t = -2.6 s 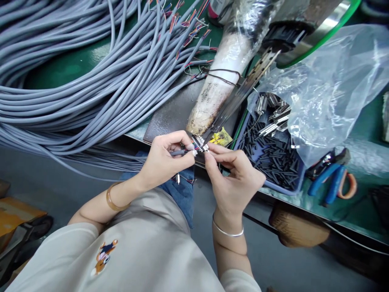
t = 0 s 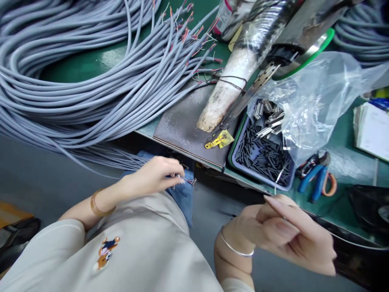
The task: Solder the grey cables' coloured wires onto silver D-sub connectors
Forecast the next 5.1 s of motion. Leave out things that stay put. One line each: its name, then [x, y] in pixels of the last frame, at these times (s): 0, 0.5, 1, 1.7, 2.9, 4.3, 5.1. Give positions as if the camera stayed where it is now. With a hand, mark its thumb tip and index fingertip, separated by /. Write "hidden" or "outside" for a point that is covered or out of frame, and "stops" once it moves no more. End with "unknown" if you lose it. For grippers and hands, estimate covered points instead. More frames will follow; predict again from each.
grey cable with coloured wires: hidden [168, 102] [198, 178] [193, 162] [188, 162] [189, 166] [189, 165]
thin silver solder wire: [278, 178] [278, 176] [277, 173] [246, 129] [256, 129] [245, 124] [244, 124]
left hand: [183, 179]/[182, 183] [162, 114]/[170, 110] [192, 181]/[193, 171] [213, 168]/[200, 170] [201, 164]/[199, 164] [204, 172]/[198, 170] [207, 172]/[195, 170]

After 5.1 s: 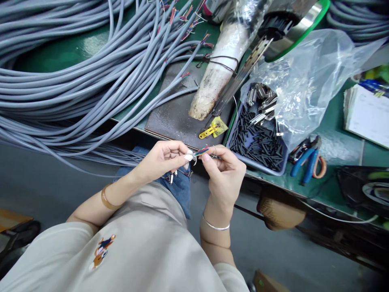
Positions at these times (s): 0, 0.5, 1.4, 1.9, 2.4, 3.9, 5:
grey cable with coloured wires: [182, 156] [182, 156] [188, 162] [185, 161] [183, 157] [182, 161] [180, 158]
thin silver solder wire: [236, 109] [239, 111] [243, 112] [246, 111] [231, 113] [242, 110] [237, 111]
left hand: [201, 161]/[189, 160] [199, 163]/[192, 161] [196, 163]/[201, 163] [198, 162]/[194, 163] [198, 162]/[191, 158] [202, 164]/[192, 162] [198, 162]/[191, 162]
right hand: [201, 154]/[201, 156] [200, 155]/[201, 157] [204, 158]/[206, 163] [198, 162]/[201, 164] [200, 153]/[197, 150] [204, 154]/[201, 157] [222, 150]/[214, 158]

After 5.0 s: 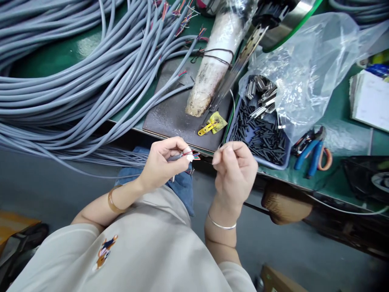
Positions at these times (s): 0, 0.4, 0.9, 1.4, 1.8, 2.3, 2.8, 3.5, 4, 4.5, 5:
left hand: [197, 159]/[190, 160] [201, 166]/[189, 162] [195, 155]/[184, 154] [201, 159]/[187, 158] [197, 154]/[186, 155] [198, 161]/[185, 155] [196, 164]/[185, 158] [203, 163]/[191, 157] [196, 155]/[188, 156] [190, 155]/[189, 159] [190, 156]/[187, 163]
right hand: [221, 145]/[213, 154] [196, 155]/[196, 168] [197, 157]/[194, 167] [194, 157]/[193, 161] [205, 155]/[204, 144] [195, 154]/[193, 154] [193, 155]/[194, 155] [195, 154]/[194, 158] [193, 153]/[192, 156] [195, 154]/[194, 158] [196, 155]/[195, 158]

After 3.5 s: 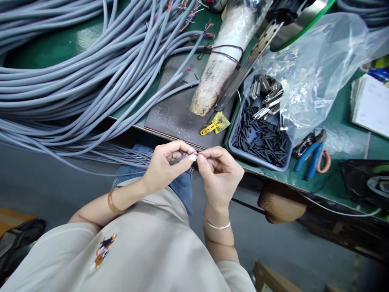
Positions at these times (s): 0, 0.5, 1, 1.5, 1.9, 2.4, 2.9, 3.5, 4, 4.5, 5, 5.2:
grey cable with coloured wires: [179, 159] [178, 158] [177, 159] [178, 160] [180, 162] [180, 160] [179, 158] [169, 163] [143, 196] [133, 193] [165, 153] [191, 168]
thin silver solder wire: [240, 107] [237, 109] [239, 107] [242, 106] [237, 108] [235, 107] [240, 106] [252, 126] [309, 263] [248, 152] [259, 126] [281, 106]
left hand: [206, 164]/[194, 157] [199, 155]/[190, 156] [192, 155]/[191, 159] [192, 156]/[189, 163] [195, 160]/[193, 165] [204, 160]/[191, 161] [204, 160]/[188, 158] [192, 171]/[174, 164] [144, 218]/[146, 183] [125, 201]/[136, 182] [184, 157]/[168, 153] [208, 177]/[206, 181]
right hand: [197, 154]/[196, 158] [196, 153]/[194, 156] [197, 154]/[196, 158] [198, 155]/[197, 158] [197, 156]/[198, 159] [197, 156]/[199, 162] [197, 157]/[194, 159] [187, 173]/[179, 169] unknown

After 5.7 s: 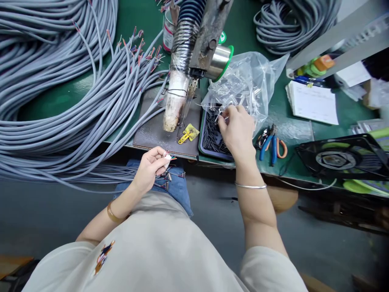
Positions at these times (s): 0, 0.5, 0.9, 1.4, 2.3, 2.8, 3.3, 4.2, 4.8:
grey cable with coloured wires: [162, 160] [162, 163] [164, 163] [162, 154] [166, 154] [165, 145] stops
silver D-sub connector: hidden hidden hidden [233, 161] [185, 148] [183, 143] [182, 142] stops
thin silver solder wire: [208, 109] [201, 107] [200, 108] [198, 113] [192, 124] [193, 124] [192, 124] hidden hidden
left hand: [173, 158]/[165, 160] [175, 161]/[166, 163] [177, 161]/[167, 163] [176, 154]/[169, 156] [180, 154]/[175, 156] [179, 145]/[173, 147] [178, 145]/[173, 147] [177, 144]/[172, 146] [177, 142]/[172, 146]
right hand: [221, 118]/[220, 118] [217, 119]/[220, 122] [215, 119]/[216, 121] [237, 154]/[248, 162] [192, 156]/[190, 156] [188, 149]/[189, 152] [188, 149]/[188, 151] [185, 151]/[187, 153] [183, 148]/[184, 150]

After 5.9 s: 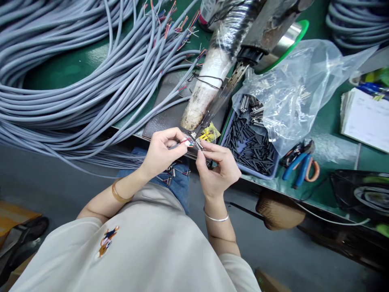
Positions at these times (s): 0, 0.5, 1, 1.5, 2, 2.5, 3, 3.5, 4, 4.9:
grey cable with coloured wires: [177, 145] [176, 146] [177, 144] [179, 145] [178, 144] [178, 146] [177, 144] [177, 147] [171, 150] [175, 147]
silver D-sub connector: [196, 142] [197, 141] [196, 141] [197, 141] [197, 138] [195, 143] [195, 141] [196, 150] [200, 159] [193, 141]
left hand: [191, 146]/[184, 147] [190, 145]/[185, 147] [189, 144]/[186, 147] [193, 146]/[185, 148] [192, 143]/[186, 145] [193, 148]/[185, 148] [192, 144]/[186, 147] [191, 152]/[188, 143] [182, 156]/[181, 150] [189, 146]/[185, 147]
right hand: [198, 151]/[199, 154] [198, 150]/[200, 152] [197, 149]/[199, 151] [199, 150]/[202, 154] [197, 146]/[199, 150] [197, 151]/[197, 156] [194, 148]/[196, 153] [196, 153]/[196, 158] [221, 163]/[228, 160] [198, 152]/[199, 156]

